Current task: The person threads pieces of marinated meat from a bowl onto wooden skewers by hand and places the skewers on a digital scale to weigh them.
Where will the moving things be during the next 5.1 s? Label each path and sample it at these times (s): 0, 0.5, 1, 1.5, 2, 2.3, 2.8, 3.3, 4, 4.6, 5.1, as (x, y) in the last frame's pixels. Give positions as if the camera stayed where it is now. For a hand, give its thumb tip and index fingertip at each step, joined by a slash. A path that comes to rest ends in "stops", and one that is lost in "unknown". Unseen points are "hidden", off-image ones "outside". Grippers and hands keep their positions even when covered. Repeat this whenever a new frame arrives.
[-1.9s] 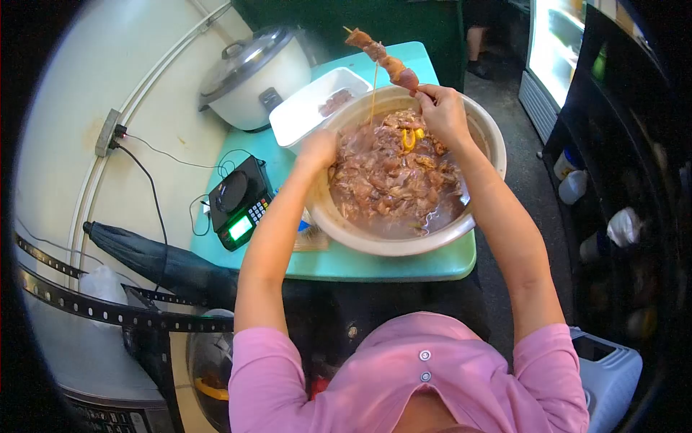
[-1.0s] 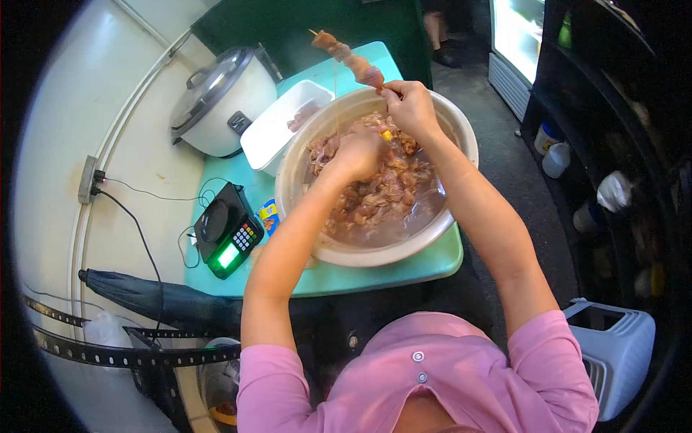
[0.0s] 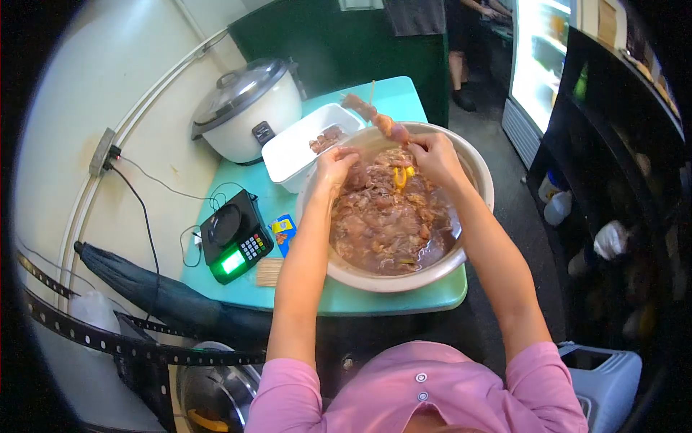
wooden skewer loaded with meat: (376, 118) (388, 181) (389, 183) (389, 181) (386, 180) (387, 179) (385, 178) (383, 177) (234, 191) (221, 223) (221, 224)
left hand: (358, 152)/(357, 146) (340, 146)/(342, 142) (341, 147)/(342, 143) (346, 147)/(346, 142) (340, 142)/(347, 140) (345, 142)/(349, 139) (345, 142)/(352, 139) (355, 142)/(361, 140) (383, 180)/(374, 159) (384, 191)/(382, 166) (384, 190)/(388, 181)
right hand: (411, 142)/(409, 142) (422, 202)/(417, 196) (423, 203)/(419, 198) (421, 202)/(419, 198) (421, 201)/(418, 196) (421, 201)/(418, 196) (420, 200)/(419, 195) (423, 196)/(421, 189) (279, 174)/(278, 169) (241, 208)/(241, 207) (249, 203)/(248, 202)

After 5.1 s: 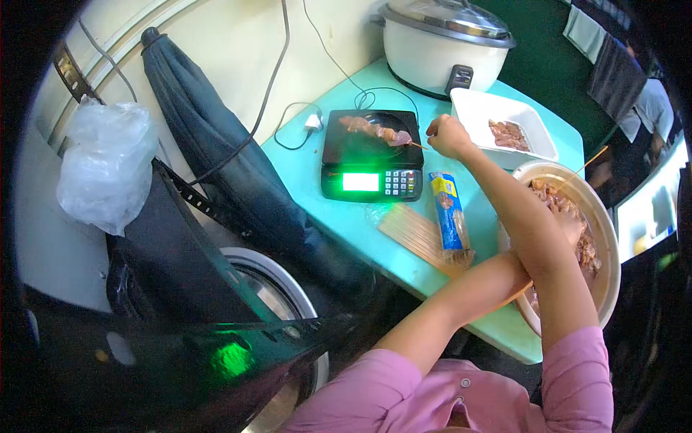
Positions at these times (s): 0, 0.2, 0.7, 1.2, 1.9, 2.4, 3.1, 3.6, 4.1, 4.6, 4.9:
wooden skewer loaded with meat: (376, 131) (376, 131) (376, 131) (376, 131) (376, 131) (377, 131) (384, 118) (511, 130) (500, 125) (495, 133) (496, 132)
left hand: (567, 242)/(571, 235) (567, 242)/(570, 230) (565, 246)/(567, 235) (565, 245)/(567, 236) (566, 243)/(571, 228) (570, 246)/(577, 230) (572, 243)/(573, 225) (567, 203)/(578, 208) (578, 204)/(594, 219) (572, 207)/(597, 215) (582, 205)/(598, 219)
right hand: (432, 137)/(429, 135) (445, 136)/(443, 135) (445, 139)/(443, 137) (447, 137)/(442, 137) (446, 138)/(442, 138) (424, 141)/(429, 138) (424, 130)/(424, 126) (513, 128)/(525, 132) (507, 131)/(501, 118) (489, 142)/(484, 122) (494, 147)/(487, 120)

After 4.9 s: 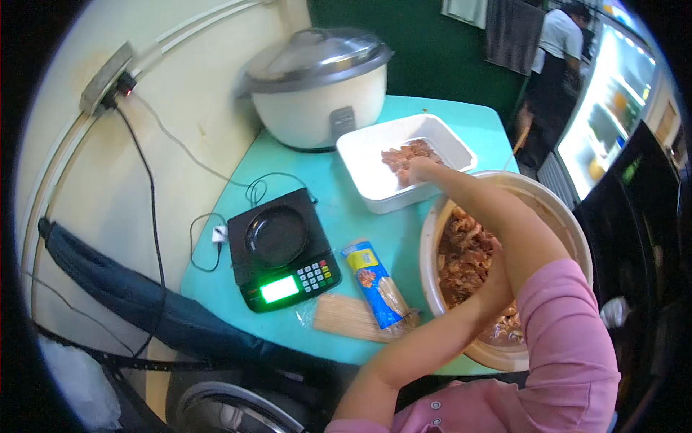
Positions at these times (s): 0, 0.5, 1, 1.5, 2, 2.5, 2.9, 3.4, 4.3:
left hand: (515, 232)/(541, 227) (524, 278)/(530, 250) (527, 281)/(537, 256) (486, 258)/(484, 231) (488, 256)/(484, 235) (499, 268)/(505, 234) (501, 263)/(505, 237) (501, 270)/(502, 248) (499, 268)/(499, 251)
right hand: (402, 184)/(385, 157) (548, 191)/(554, 162) (638, 354)/(642, 359) unknown

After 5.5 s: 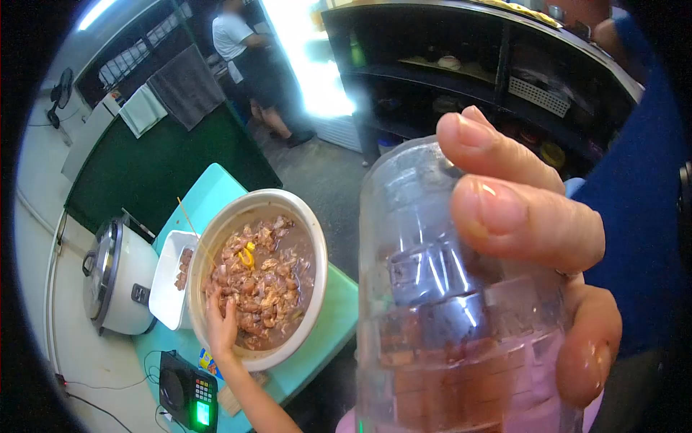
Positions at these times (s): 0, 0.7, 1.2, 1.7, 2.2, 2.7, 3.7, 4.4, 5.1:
clear plastic drinking cup: (460, 298) (494, 238) (530, 167) (526, 96) (547, 101) stops
left hand: (229, 300)/(218, 288) (226, 298)/(215, 283) (221, 295)/(214, 289) (224, 281)/(222, 284) (223, 292)/(216, 288) (203, 276)/(203, 276) (200, 277)/(201, 271) (205, 280)/(206, 276) (207, 277)/(197, 267)
right hand: (437, 384)/(503, 411) (548, 258)/(634, 168) (509, 149)/(526, 103) (516, 102)/(530, 94) (532, 109)/(552, 111) (414, 91)/(428, 71) (218, 220)/(209, 217) (279, 394)/(269, 401) (242, 389)/(239, 382)

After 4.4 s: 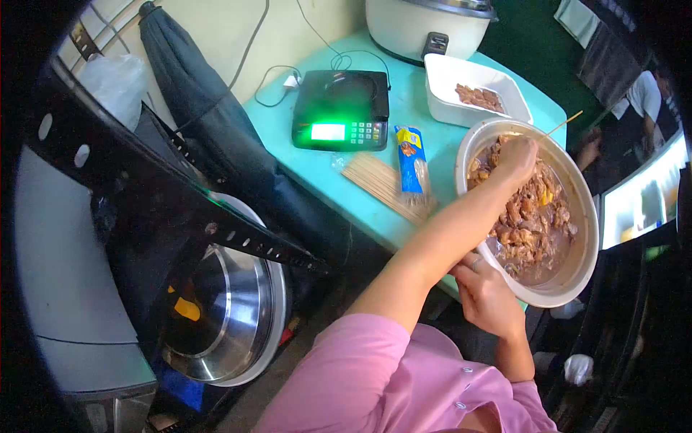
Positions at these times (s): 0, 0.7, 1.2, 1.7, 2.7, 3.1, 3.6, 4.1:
bare wooden skewer: hidden hidden hidden hidden hidden (505, 310) (589, 365) (628, 170)
piece of marinated meat: hidden hidden hidden hidden hidden (526, 150) (546, 162) (551, 150)
left hand: (529, 154)/(531, 155) (532, 157)/(538, 143) (537, 159)/(537, 150) (539, 162)/(539, 158) (531, 158)/(532, 151) (535, 156)/(532, 148) (550, 158)/(551, 159) (561, 156)/(559, 157)
right hand: (464, 282)/(450, 268) (415, 203)/(422, 198) (422, 202)/(426, 195) (449, 210)/(455, 198) (448, 223)/(456, 203) (510, 325)/(515, 324) (634, 381)/(632, 377) (632, 169)/(637, 157)

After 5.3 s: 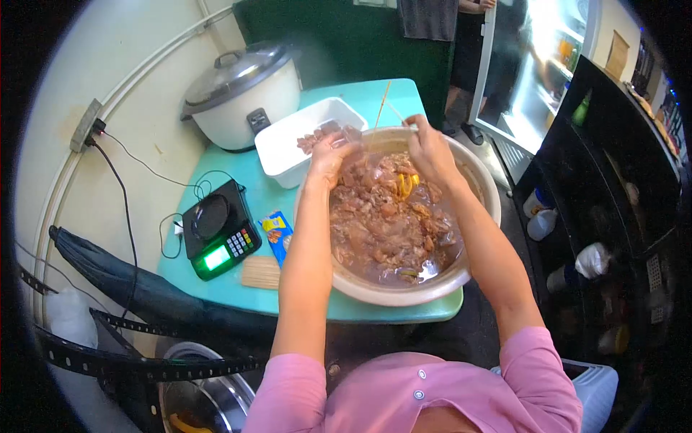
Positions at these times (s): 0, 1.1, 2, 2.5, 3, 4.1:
bare wooden skewer: (398, 114) (370, 151) (403, 121) stops
piece of marinated meat: (346, 137) (332, 137) hidden hidden hidden hidden
left hand: (357, 139)/(354, 130) (339, 131)/(338, 128) (364, 165)/(363, 160) (377, 193)/(381, 186) (383, 197)/(384, 187) (371, 175)/(365, 166)
right hand: (409, 128)/(407, 121) (394, 163)/(387, 159) (419, 136)/(415, 133) (420, 136)/(416, 133) (422, 135)/(418, 132) (422, 139)/(419, 139)

